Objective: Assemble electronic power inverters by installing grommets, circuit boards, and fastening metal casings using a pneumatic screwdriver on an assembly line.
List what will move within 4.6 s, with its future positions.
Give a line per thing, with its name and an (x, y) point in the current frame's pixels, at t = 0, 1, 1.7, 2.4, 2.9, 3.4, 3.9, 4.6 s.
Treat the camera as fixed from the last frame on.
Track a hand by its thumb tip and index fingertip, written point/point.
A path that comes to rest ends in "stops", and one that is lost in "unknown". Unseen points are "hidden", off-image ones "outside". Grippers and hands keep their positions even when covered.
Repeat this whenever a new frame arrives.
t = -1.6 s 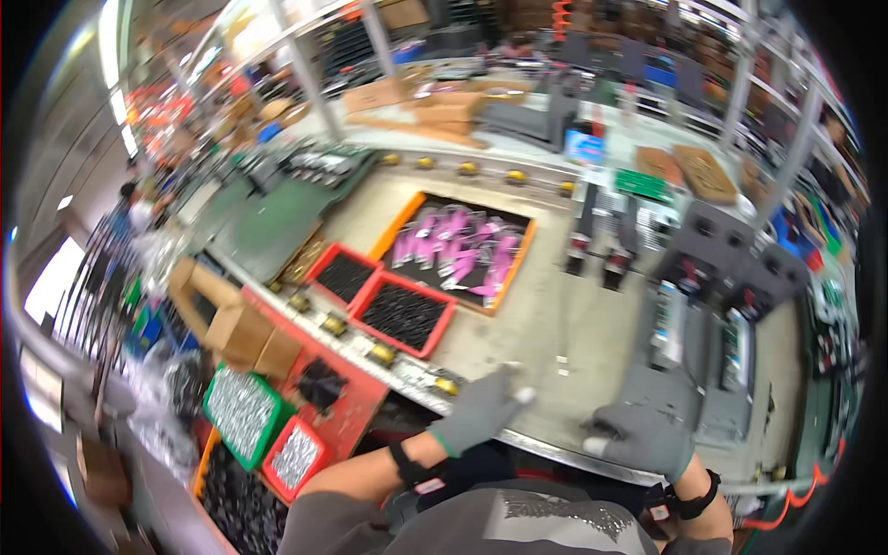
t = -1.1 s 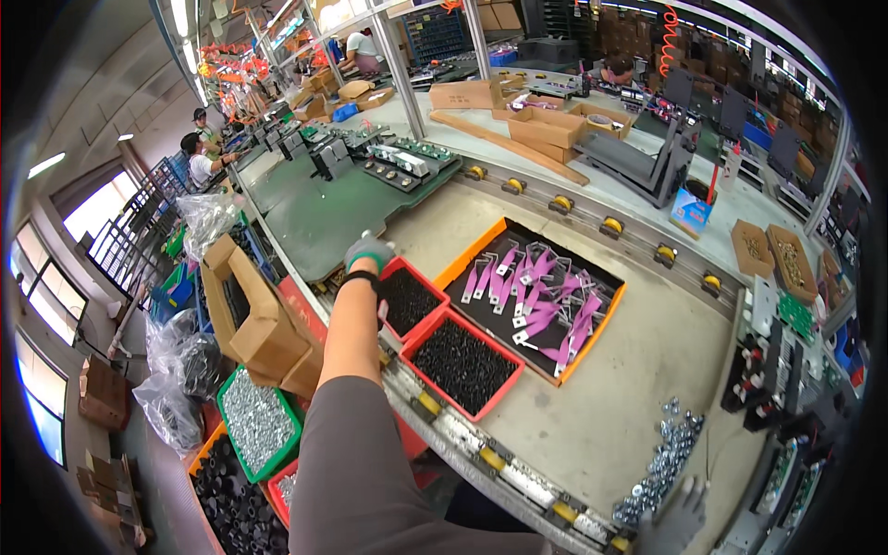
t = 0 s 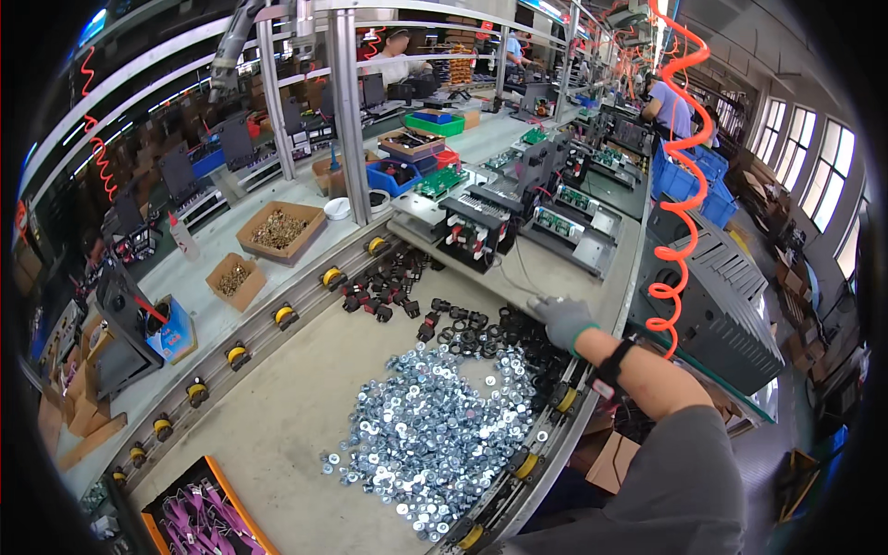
beige assembly pallet with inverter parts: (534, 250) (547, 182) stops
green assembly pallet with inverter parts: hidden (270, 440) (327, 465) (305, 457) stops
gray vented metal casing: hidden hidden hidden hidden outside (567, 359) (453, 496) (430, 492)
right hand: (550, 324)/(534, 304) (753, 292)/(754, 302) (757, 297)/(755, 302) unknown

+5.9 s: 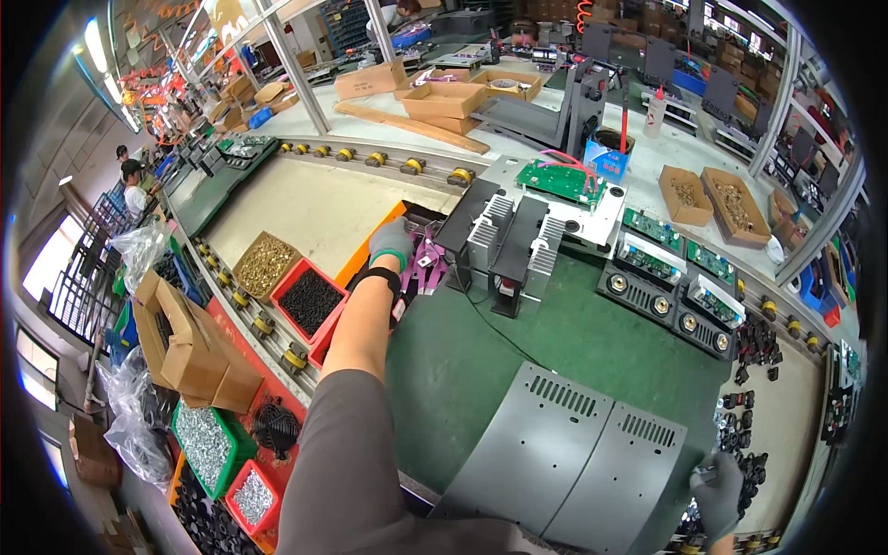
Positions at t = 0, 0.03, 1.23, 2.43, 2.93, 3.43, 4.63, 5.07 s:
pink-sleeved metal busbar: hidden hidden hidden hidden (596, 264) (650, 333) (729, 320) hidden
pink-sleeved metal busbar: hidden hidden hidden hidden (574, 264) (611, 366) hidden hidden
silver flange nuts: (703, 473) (701, 472) (693, 463) (714, 456) (763, 392) (743, 372) hidden hidden
left hand: (404, 238)/(402, 226) (402, 237)/(401, 225) (430, 254)/(420, 244) (406, 286)/(397, 277) (575, 296)/(557, 283) (647, 349)/(642, 337) (736, 323)/(730, 312) (729, 308)/(727, 303)
right hand: (704, 478)/(712, 470) (699, 478)/(707, 469) (691, 465)/(695, 456) (708, 467)/(720, 454) (768, 402)/(763, 384) (743, 384)/(743, 366) (718, 343)/(718, 335) (721, 339)/(728, 330)

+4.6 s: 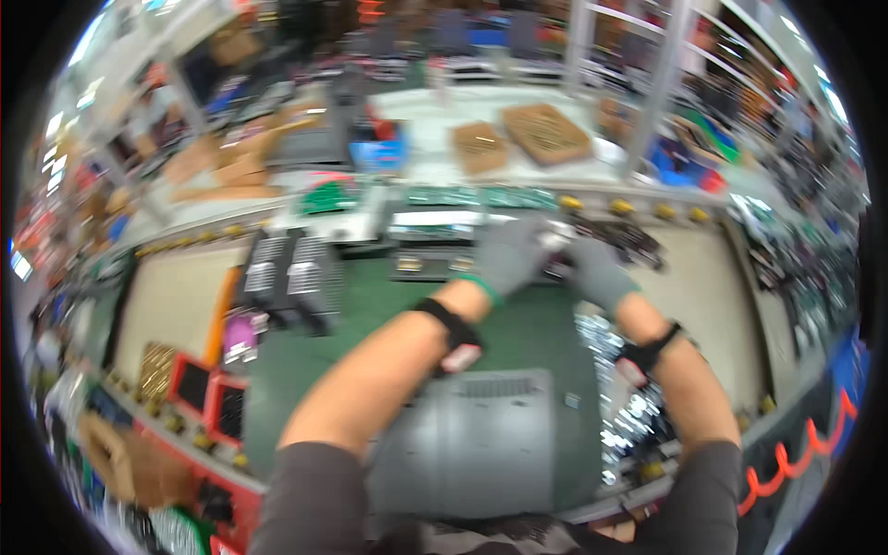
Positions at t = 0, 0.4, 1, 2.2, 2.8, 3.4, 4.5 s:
pink-sleeved metal busbar: (555, 241) hidden hidden (554, 261) (554, 261) hidden hidden
pink-sleeved metal busbar: hidden hidden hidden (440, 332) (433, 335) (436, 300) (461, 237)
silver flange nuts: hidden hidden hidden hidden (523, 340) (489, 248) hidden
left hand: (558, 242)/(551, 234) (553, 230)/(550, 226) (554, 230)/(550, 223) (395, 353)/(397, 343) (402, 350)/(394, 325) (410, 322)/(407, 314) (453, 226)/(451, 219)
right hand: (561, 267)/(559, 259) (571, 260)/(574, 249) (572, 260)/(574, 248) (570, 416)/(562, 397) (521, 353)/(519, 331) (489, 263)/(487, 247) (477, 258)/(470, 247)

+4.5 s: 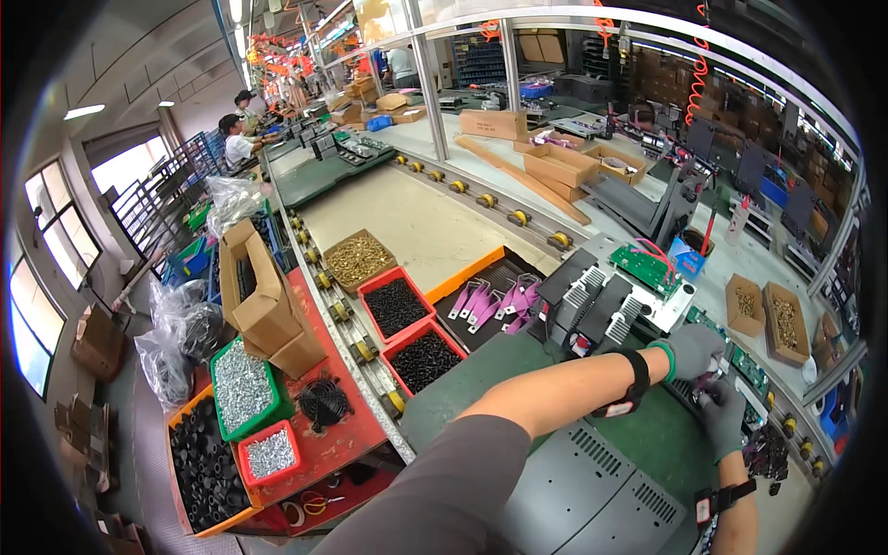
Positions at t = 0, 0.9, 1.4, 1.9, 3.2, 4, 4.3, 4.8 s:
left hand: (710, 364)/(711, 357) (712, 368)/(718, 358) (712, 367)/(717, 359) (711, 367)/(716, 361) (346, 431)/(357, 406) (225, 412)/(210, 389) (223, 416)/(206, 395) (226, 420)/(206, 401)
right hand: (703, 399)/(705, 387) (697, 396)/(710, 393) (698, 398)/(708, 389) (695, 403)/(711, 394) (662, 547)/(667, 545) (665, 547)/(675, 542) (664, 547)/(672, 542) (669, 547)/(671, 549)

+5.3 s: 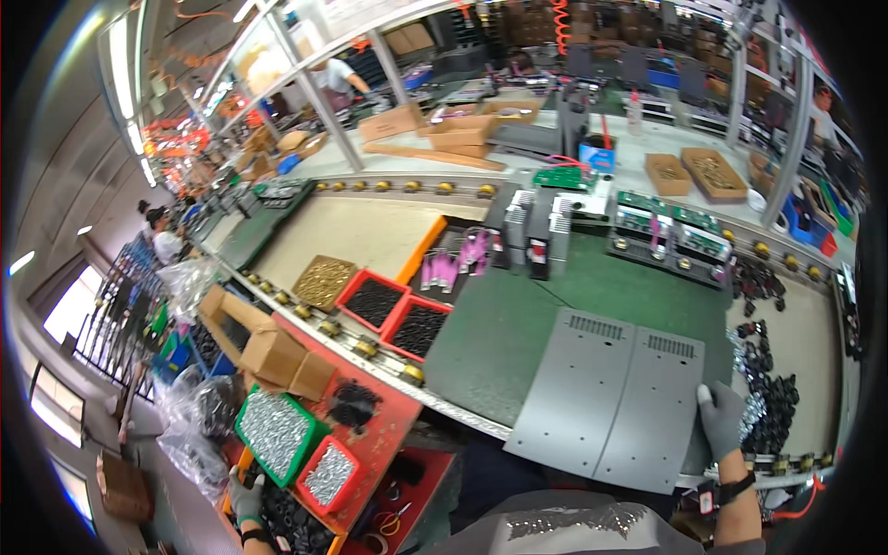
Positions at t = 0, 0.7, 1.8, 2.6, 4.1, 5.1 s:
handful of black rubber feet: hidden hidden hidden hidden (562, 366) (613, 376)
left hand: (267, 481)/(245, 469) (274, 489)/(267, 477) (268, 491)/(268, 486) (269, 487)/(271, 484) (577, 388)/(577, 366) (593, 357)/(591, 332)
right hand: (706, 389)/(711, 396) (701, 391)/(707, 398) (697, 392)/(700, 399) (695, 394)/(699, 402) (708, 446)/(706, 445) (758, 515)/(761, 512)

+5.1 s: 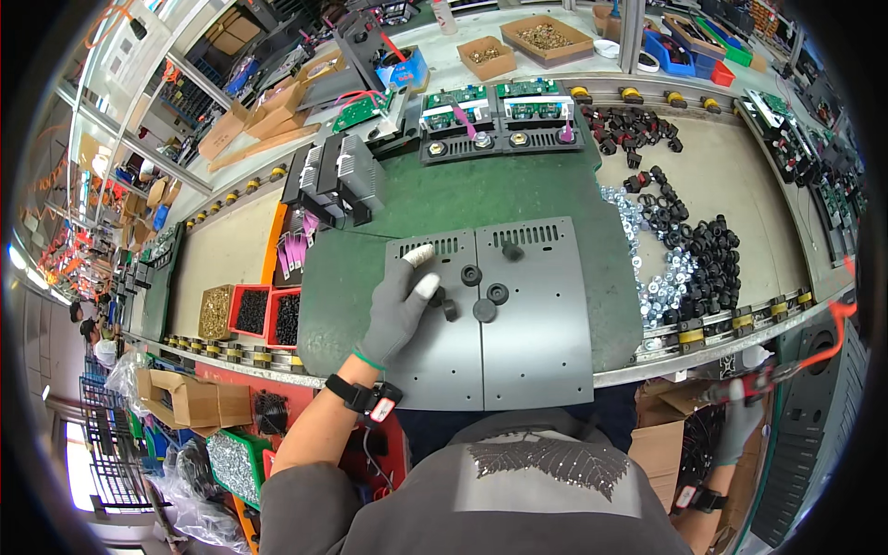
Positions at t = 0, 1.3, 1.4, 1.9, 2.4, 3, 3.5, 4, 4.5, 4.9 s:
red pneumatic screwdriver: (742, 387) (622, 265) (625, 264) (672, 245) (638, 291) (652, 265) (629, 277) (628, 293) (650, 287) (665, 278)
left hand: (435, 283)/(428, 256) (445, 335)/(442, 309) (458, 326)/(459, 299) (440, 332)/(434, 325) (471, 256)/(479, 235) (346, 310)/(337, 285) (286, 542)/(280, 538) (261, 509)/(252, 503) (219, 480)/(215, 473) (399, 320)/(401, 290)
right hand: (739, 382)/(743, 375) (623, 307)/(644, 250) (625, 300)/(644, 243) (663, 269)/(653, 233) (589, 306)/(598, 277) (613, 270)/(616, 239) (607, 289)/(616, 260) (605, 292)/(616, 263) (618, 294)/(628, 262) (623, 292)/(634, 256)

